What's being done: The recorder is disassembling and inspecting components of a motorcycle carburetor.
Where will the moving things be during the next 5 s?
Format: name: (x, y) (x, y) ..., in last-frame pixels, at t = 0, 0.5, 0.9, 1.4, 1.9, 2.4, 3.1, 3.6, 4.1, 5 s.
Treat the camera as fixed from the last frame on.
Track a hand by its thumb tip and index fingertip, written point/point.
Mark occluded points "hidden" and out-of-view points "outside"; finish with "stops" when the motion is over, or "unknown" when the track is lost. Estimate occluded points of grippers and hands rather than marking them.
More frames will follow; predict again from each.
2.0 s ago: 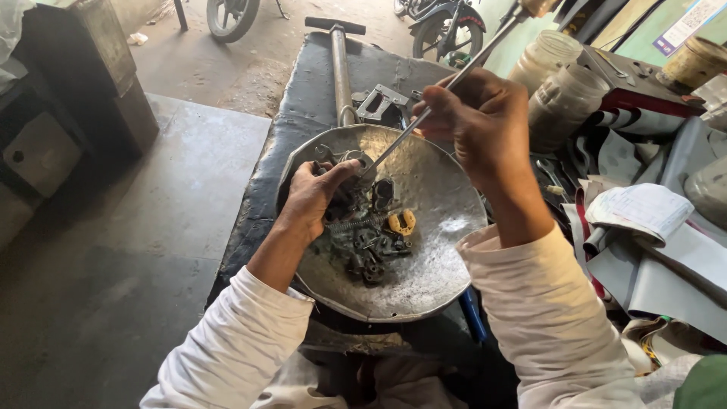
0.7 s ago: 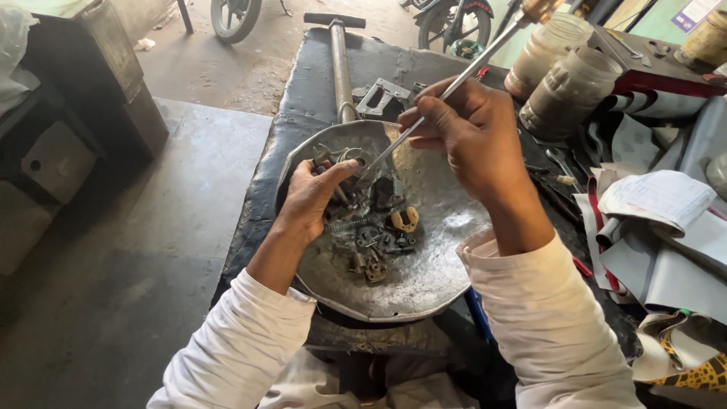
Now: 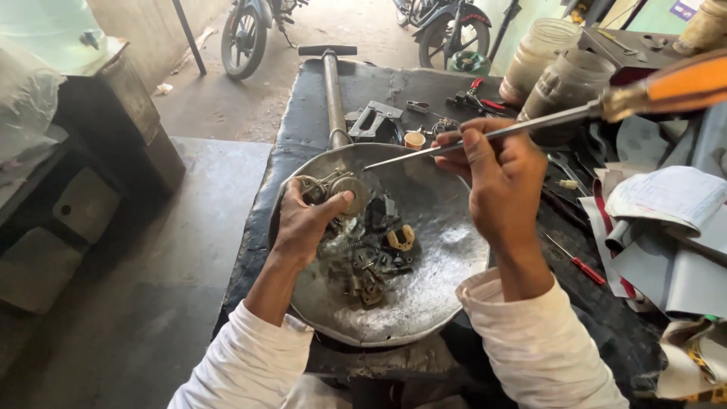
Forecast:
metal carburetor body: (334, 197) (339, 199) (337, 200) (338, 199) (334, 196) (330, 190) (329, 187) (328, 185) stops
long orange-handled screwdriver: (574, 115) (562, 163) (558, 163) (555, 169) (539, 177) (538, 184) (537, 190) (530, 217) (528, 204) (524, 195)
left hand: (346, 196)/(324, 176) (352, 199)/(329, 173) (351, 198)/(329, 177) (351, 198)/(331, 176) (349, 196)/(323, 177) (350, 193)/(317, 178) (346, 191)/(310, 174) (344, 188)/(308, 172) stops
right hand: (472, 130)/(460, 128) (458, 163)/(451, 156) (455, 164)/(448, 156) (443, 169)/(444, 165) (437, 174)/(438, 149) (445, 176)/(440, 166) (444, 183)/(437, 176) (433, 196)/(429, 178) (438, 182)/(435, 167) (444, 172)/(437, 161)

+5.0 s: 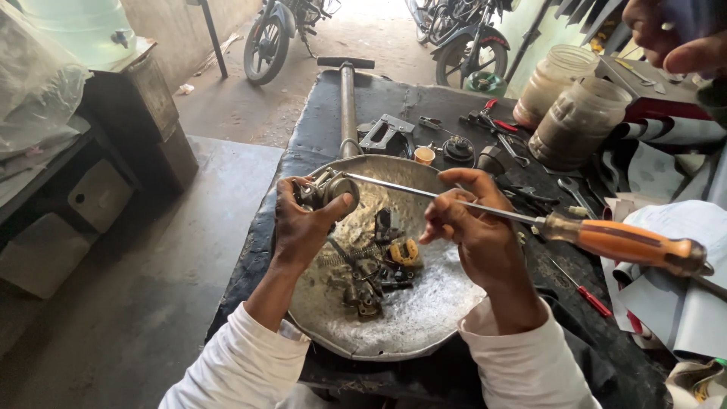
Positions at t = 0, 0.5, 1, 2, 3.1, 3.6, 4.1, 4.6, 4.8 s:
long orange-handled screwdriver: (528, 220) (518, 204) (522, 192) (530, 201) (544, 249) (547, 249) (562, 239) (507, 301) (490, 328)
left hand: (346, 198)/(311, 180) (345, 196)/(310, 180) (346, 199)/(310, 182) (347, 203)/(310, 186) (251, 168)/(312, 171) (287, 176)/(307, 168) (294, 178)/(320, 169) (298, 172)/(312, 175) (313, 180)/(316, 176)
right hand: (448, 192)/(442, 180) (454, 181)/(447, 194) (458, 180)/(452, 186) (445, 188)/(439, 184) (530, 219)/(531, 212) (558, 232)/(574, 203) (558, 248)/(537, 233) (520, 363)/(521, 319) (512, 399)/(516, 343)

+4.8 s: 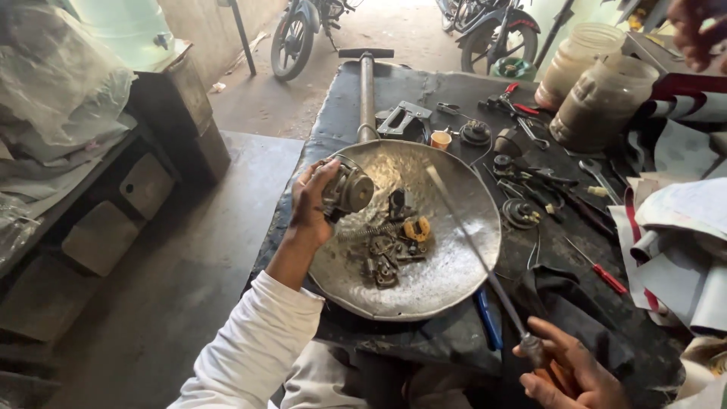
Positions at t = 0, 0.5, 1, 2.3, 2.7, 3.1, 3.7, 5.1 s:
long orange-handled screwdriver: (508, 309) (469, 317) (458, 315) (474, 320) (449, 321) (446, 319) (458, 320) (458, 339)
left hand: (331, 163)/(335, 160) (343, 178)/(341, 161) (344, 184)/(342, 165) (329, 172)/(330, 163) (324, 170)/(334, 168) (332, 172)/(339, 170) (342, 178)/(342, 165) (346, 180)/(348, 172)
right hand: (528, 378)/(534, 324) (505, 380)/(514, 346) (491, 378)/(498, 345) (504, 380)/(512, 348) (488, 382)/(492, 351) (485, 381)/(488, 353) (495, 375)/(499, 350) outside/(485, 363)

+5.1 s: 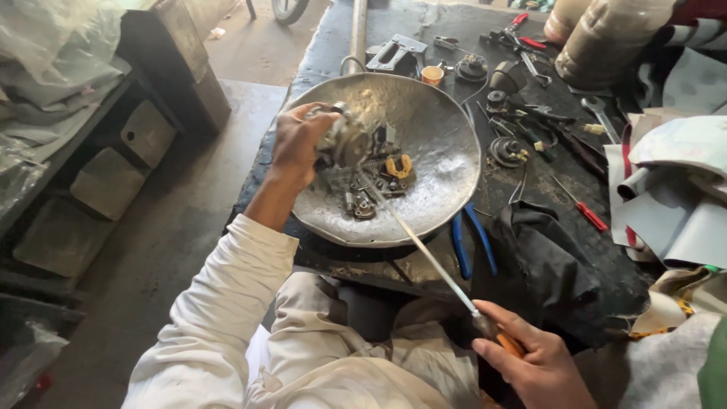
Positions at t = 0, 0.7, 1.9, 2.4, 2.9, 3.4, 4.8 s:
metal carburetor body: (343, 139) (328, 117) (388, 112) (347, 98) (327, 92) (336, 84) (341, 87)
long orange-handled screwdriver: (451, 284) (486, 188) (478, 151) (506, 180) (528, 203) (438, 230) (441, 249)
left hand: (333, 114)/(337, 106) (355, 130)/(332, 96) (353, 82)/(398, 98) (315, 61)/(344, 71) (297, 60)/(323, 72) (328, 73)/(334, 71) (337, 80)/(330, 70)
right hand: (482, 352)/(479, 309) (494, 191)/(508, 174) (433, 86)/(393, 97) (443, 108)/(444, 103) (538, 237)/(555, 232) (478, 302)/(488, 266) (483, 294)/(465, 285)

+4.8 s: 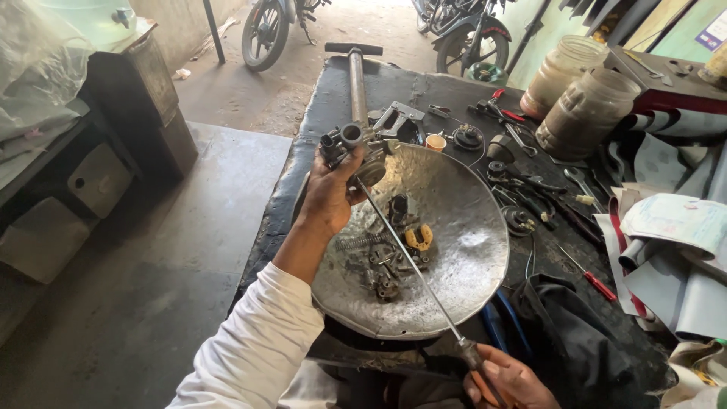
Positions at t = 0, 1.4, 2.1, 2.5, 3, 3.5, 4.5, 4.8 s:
metal carburetor body: (357, 155) (359, 159) (359, 160) (358, 165) (359, 155) (357, 158) (335, 167) (334, 167)
long orange-handled screwdriver: (441, 307) (460, 299) (469, 286) (460, 287) (462, 286) (470, 301) (455, 298) (450, 300)
left hand: (359, 150)/(343, 137) (360, 152)/(351, 147) (367, 171)/(346, 151) (368, 173)/(347, 152) (364, 162)/(348, 145) (352, 157)/(356, 149) (330, 152)/(338, 153) (330, 152)/(339, 154)
right hand: (490, 354)/(467, 344) (536, 346)/(514, 333) (545, 345)/(524, 327) (552, 345)/(526, 325) (541, 341)/(515, 319) (508, 362)/(510, 335) (495, 363)/(499, 336) (489, 365)/(494, 338)

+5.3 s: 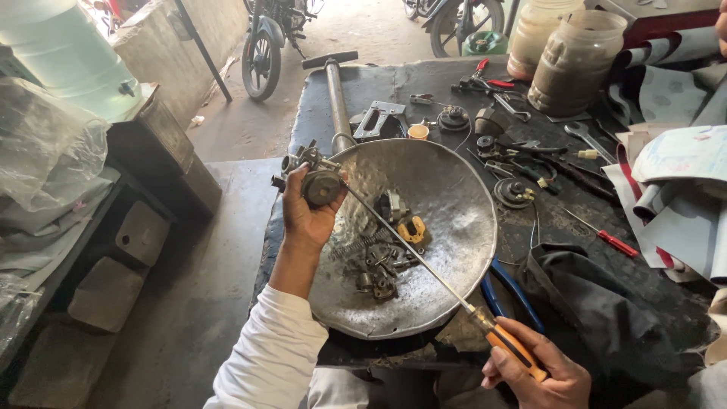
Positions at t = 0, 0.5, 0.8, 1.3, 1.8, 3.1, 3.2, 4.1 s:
metal carburetor body: (314, 178) (315, 174) (319, 174) (319, 175) (316, 176) (358, 183) (350, 181) (364, 171)
long orange-handled screwdriver: (451, 291) (443, 300) (447, 293) (460, 281) (455, 275) (493, 227) stops
left hand: (303, 167)/(315, 166) (310, 169)/(317, 163) (315, 169)/(323, 166) (316, 167)/(325, 166) (315, 163)/(322, 163) (330, 165)/(372, 197) (325, 162)/(374, 197) (371, 167)/(350, 158)
right hand: (499, 349)/(501, 323) (502, 353)/(474, 345) (503, 349)/(482, 347) (512, 340)/(523, 314) (523, 330)/(520, 306) (385, 212)/(386, 191) (371, 203)/(372, 187) (390, 189)/(391, 186)

